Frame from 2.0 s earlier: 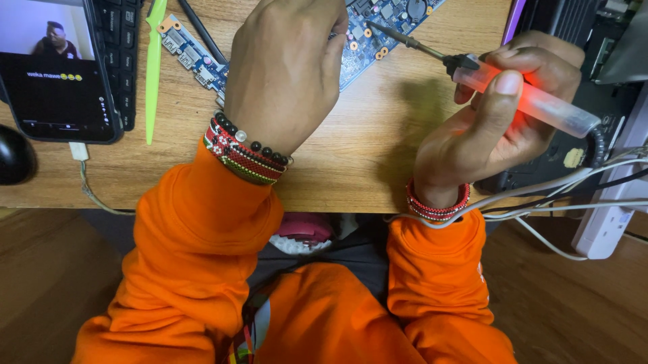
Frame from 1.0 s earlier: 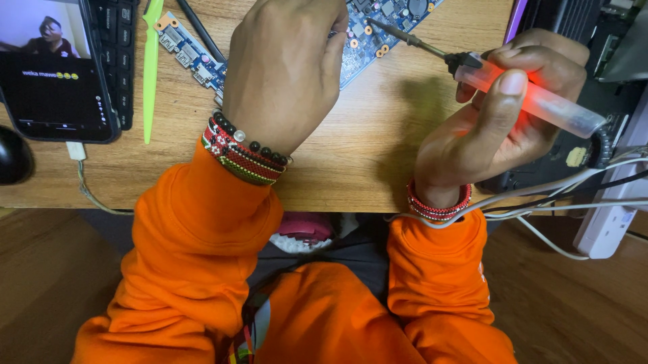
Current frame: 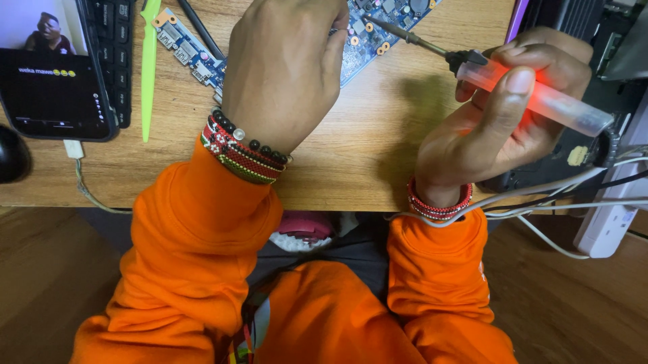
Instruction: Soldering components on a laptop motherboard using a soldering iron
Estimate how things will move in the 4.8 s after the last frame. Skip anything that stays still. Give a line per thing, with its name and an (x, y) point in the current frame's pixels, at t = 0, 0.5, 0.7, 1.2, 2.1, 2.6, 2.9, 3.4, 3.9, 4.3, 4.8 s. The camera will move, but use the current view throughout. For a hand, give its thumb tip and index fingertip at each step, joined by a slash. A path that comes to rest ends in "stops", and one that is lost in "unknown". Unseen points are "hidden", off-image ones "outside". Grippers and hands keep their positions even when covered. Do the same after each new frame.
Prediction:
soldering iron with translucent red-glowing handle: (490, 75) (488, 75) (487, 75) (489, 84) (488, 91) stops
right hand: (528, 76)/(509, 58) (522, 76)/(506, 55) (522, 73)/(504, 56) (526, 82)/(506, 68) (526, 88)/(506, 79) (527, 86)/(506, 79) (527, 86)/(508, 78) (523, 87)/(502, 81) stops

